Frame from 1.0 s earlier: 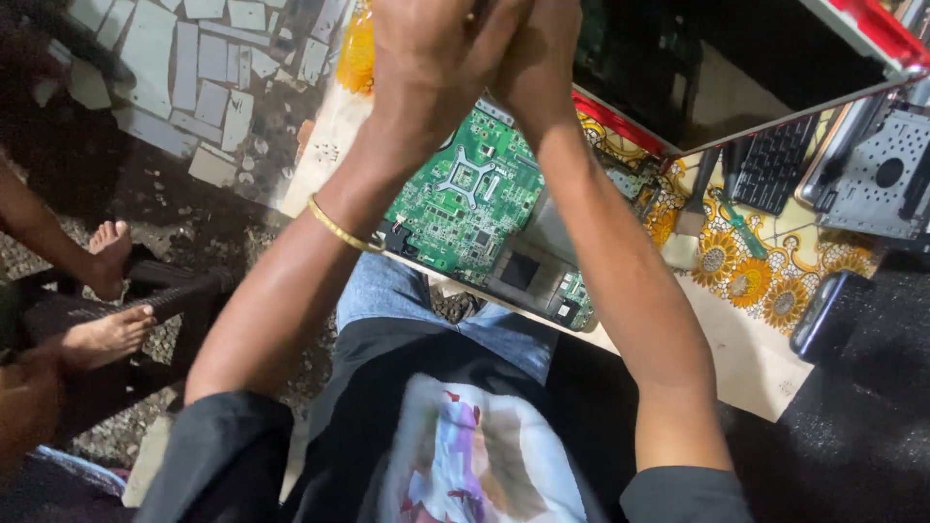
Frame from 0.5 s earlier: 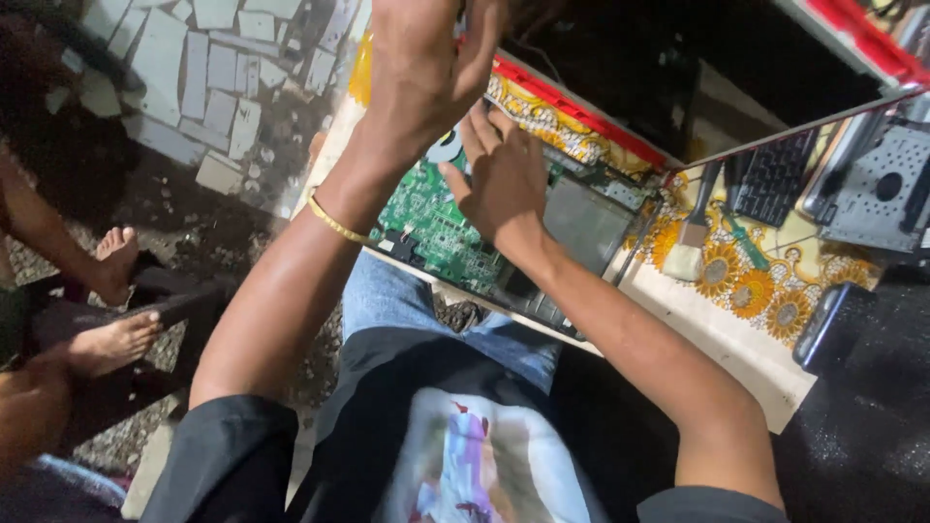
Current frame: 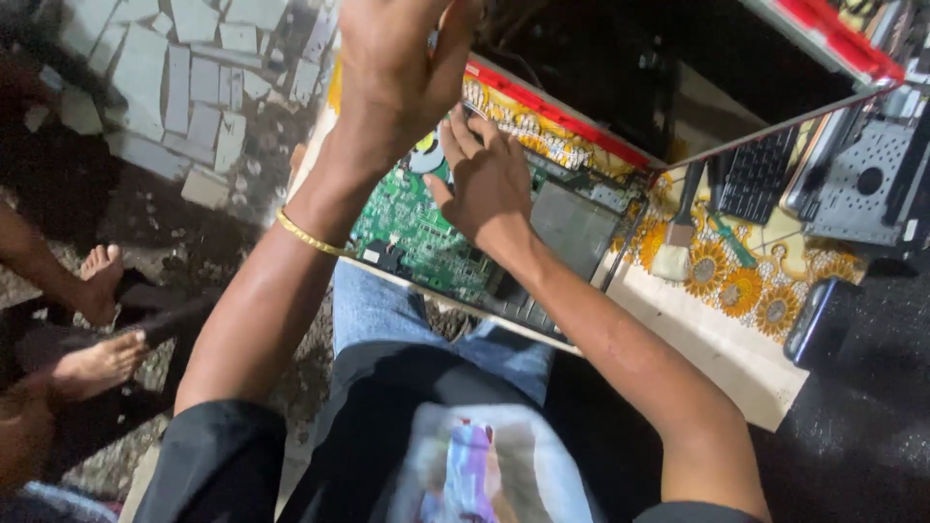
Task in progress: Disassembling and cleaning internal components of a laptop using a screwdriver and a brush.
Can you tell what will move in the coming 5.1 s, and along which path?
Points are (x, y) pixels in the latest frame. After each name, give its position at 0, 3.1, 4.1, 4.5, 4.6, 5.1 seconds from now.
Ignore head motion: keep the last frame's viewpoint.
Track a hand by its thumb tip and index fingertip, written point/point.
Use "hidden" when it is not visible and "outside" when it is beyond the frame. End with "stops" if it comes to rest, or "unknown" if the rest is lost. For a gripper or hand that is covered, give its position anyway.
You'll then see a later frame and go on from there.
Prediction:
left hand: outside/(461, 7) outside outside outside outside outside

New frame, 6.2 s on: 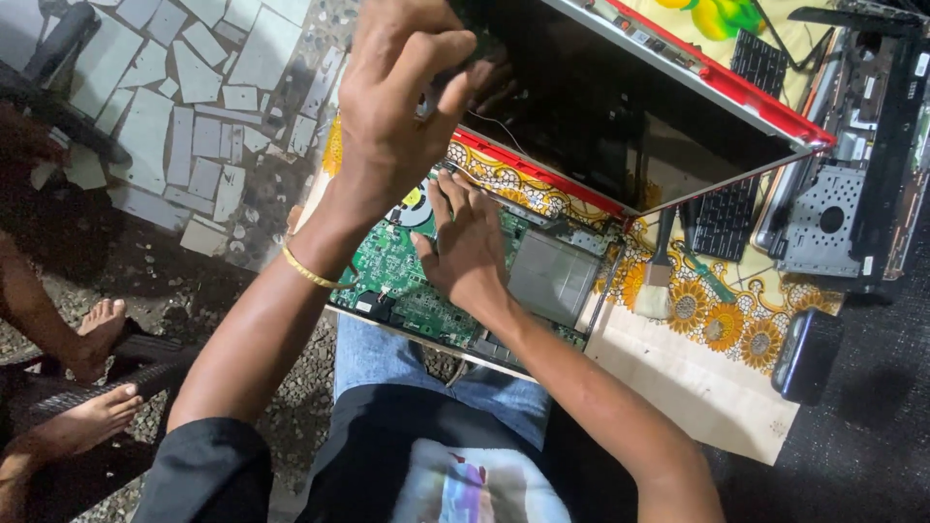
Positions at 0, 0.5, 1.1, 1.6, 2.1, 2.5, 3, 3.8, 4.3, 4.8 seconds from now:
blue-handled screwdriver: (427, 102) (432, 109) (385, 111) (238, 199) (246, 265) (355, 316) (356, 318) (318, 209) (374, 144) (397, 136)
left hand: (486, 66)/(466, 51) (492, 86)/(482, 52) (402, 104)/(395, 92) (130, 196)/(132, 190) (152, 262)/(165, 251) (268, 317)/(252, 283) (283, 329)/(263, 286) (302, 204)/(212, 145) (409, 149)/(377, 88) (430, 138)/(410, 79)
right hand: (414, 231)/(435, 180) (413, 232)/(434, 182) (471, 283)/(473, 254) (639, 353)/(648, 351) (659, 353)/(661, 349) (527, 313)/(525, 305) (507, 313)/(500, 306) (455, 242)/(455, 208) (421, 260)/(447, 192) (422, 259)/(446, 192)

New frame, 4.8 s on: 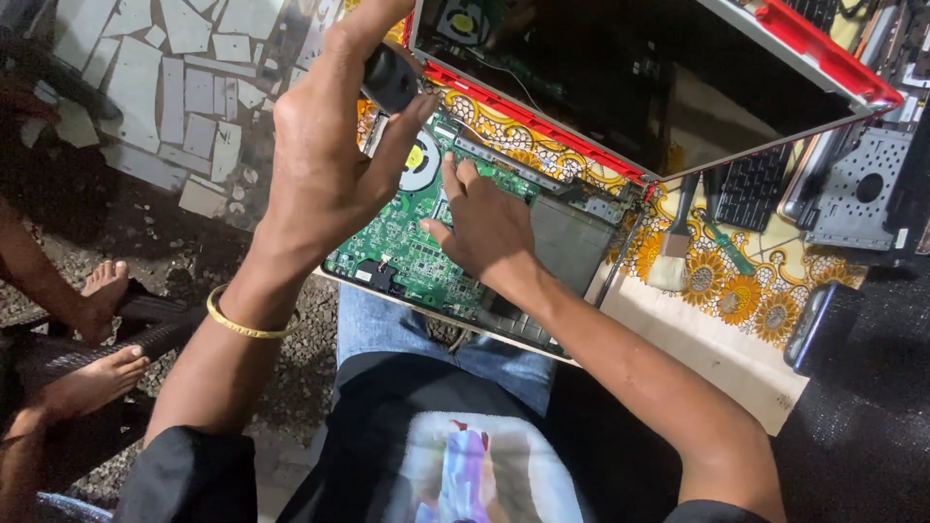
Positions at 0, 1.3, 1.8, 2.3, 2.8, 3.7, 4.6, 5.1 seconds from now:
blue-handled screwdriver: (391, 81) hidden (480, 65) (460, 48) (493, 68) (477, 42) (480, 59) (479, 33)
left hand: (430, 85)/(404, 7) (505, 71)/(518, 29) (534, 79)/(514, 62) (478, 56)/outside (514, 47)/(524, 8) (517, 48)/outside (519, 69)/(534, 25) (492, 56)/(505, 44)
right hand: (423, 223)/(450, 150) (465, 103)/(479, 49) (476, 57)/(480, 78) (447, 95)/(442, 33) (459, 81)/(456, 40) (460, 81)/(471, 87) (461, 72)/(459, 67) (465, 96)/(473, 43)

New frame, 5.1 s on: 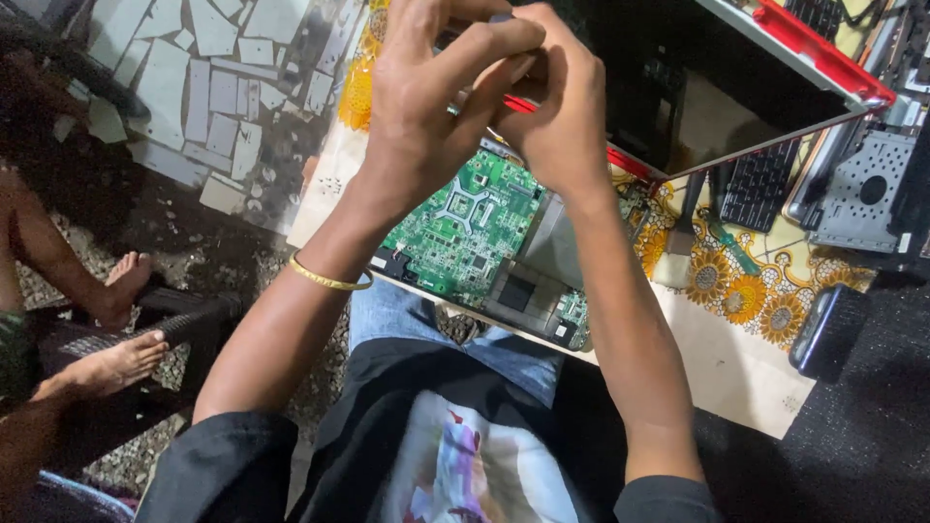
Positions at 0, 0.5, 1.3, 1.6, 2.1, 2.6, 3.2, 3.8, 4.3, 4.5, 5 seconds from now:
blue-handled screwdriver: (501, 32) (491, 53) (227, 202) (229, 217) (421, 290) (505, 326) (504, 327) (514, 346) (513, 353) (512, 351) (509, 370)
small metal hinge piece: hidden hidden hidden (740, 298) (636, 312) (647, 356) (639, 351) (630, 351) (619, 350) (617, 347) (626, 354)
left hand: (513, 50)/(525, 40) (492, 58)/(514, 21) (181, 136)/(194, 115) (188, 144)/(198, 113) (467, 269)/(460, 265) (560, 330)/(564, 303) (561, 332)/(565, 317) (569, 345)/(570, 330) (569, 341)/(574, 324) (569, 337)/(569, 322) (563, 346)/(563, 345)
right hand: (485, 90)/(495, 42) (465, 87)/(483, 64) (734, 310)/(759, 311) (725, 295)/(741, 296) (572, 305)/(601, 280) (561, 328)/(586, 319) (560, 339)/(573, 310) (581, 327)/(568, 304) (577, 328)/(570, 307) (576, 328)/(571, 310) (575, 333)/(573, 315)

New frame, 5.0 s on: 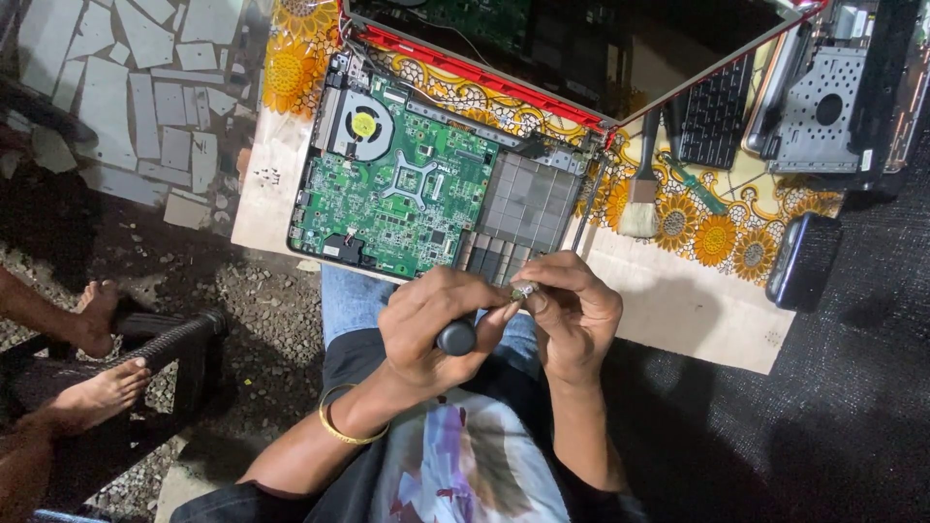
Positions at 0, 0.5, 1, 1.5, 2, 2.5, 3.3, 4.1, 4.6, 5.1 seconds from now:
blue-handled screwdriver: (456, 337) (456, 318) (450, 300) (365, 265) (371, 263) (400, 278) (346, 402) (368, 377) (379, 385) (332, 353)
small metal hinge piece: (520, 292) (536, 290) (524, 285) (680, 237) (687, 233) (695, 230) stops
left hand: (509, 304)/(509, 303) (519, 299)/(515, 300) (509, 298)/(502, 296) (416, 246)/(407, 245) (426, 250)/(417, 220) (444, 265)/(434, 228) (212, 517)/outside (240, 505)/(259, 470) (313, 492)/(333, 501) (123, 491)/(196, 396)
right hand: (533, 291)/(530, 274) (549, 291)/(543, 275) (538, 286)/(530, 272) (684, 246)/(694, 237) (666, 233)/(670, 233) (451, 270)/(451, 260) (487, 262)/(478, 271) (475, 275)/(466, 285) (471, 273)/(462, 279) (468, 264)/(457, 273)

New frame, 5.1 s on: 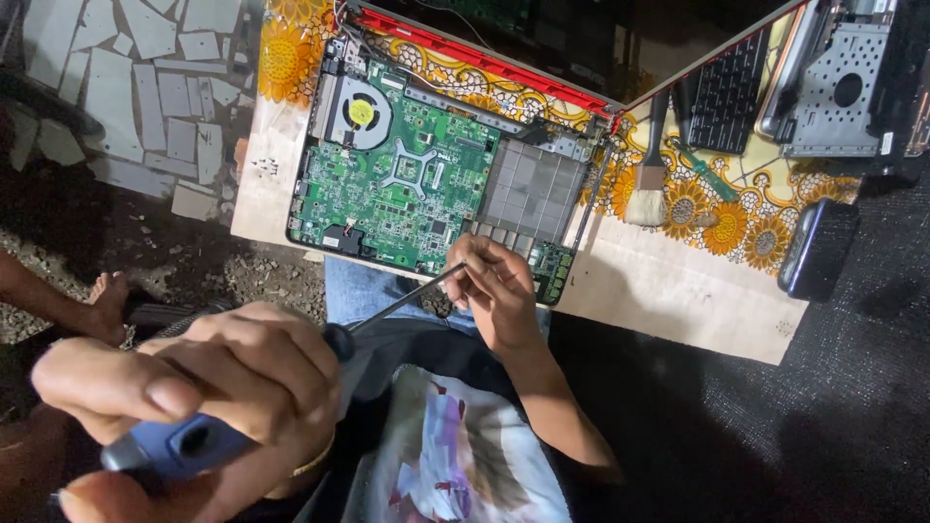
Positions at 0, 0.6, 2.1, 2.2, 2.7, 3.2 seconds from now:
blue-handled screwdriver: (312, 356) (285, 324) (353, 43) (355, 42) (403, 29) hidden
left hand: (77, 510)/(170, 402) (153, 386)/(216, 328) outside/(399, 2) outside/(402, 1) outside (467, 21)/(494, 2)
right hand: (467, 258)/(456, 267) (453, 236)/(439, 243) (413, 137)/(439, 124) (413, 138)/(439, 123) (419, 140)/(442, 124) (436, 131)/(456, 98)

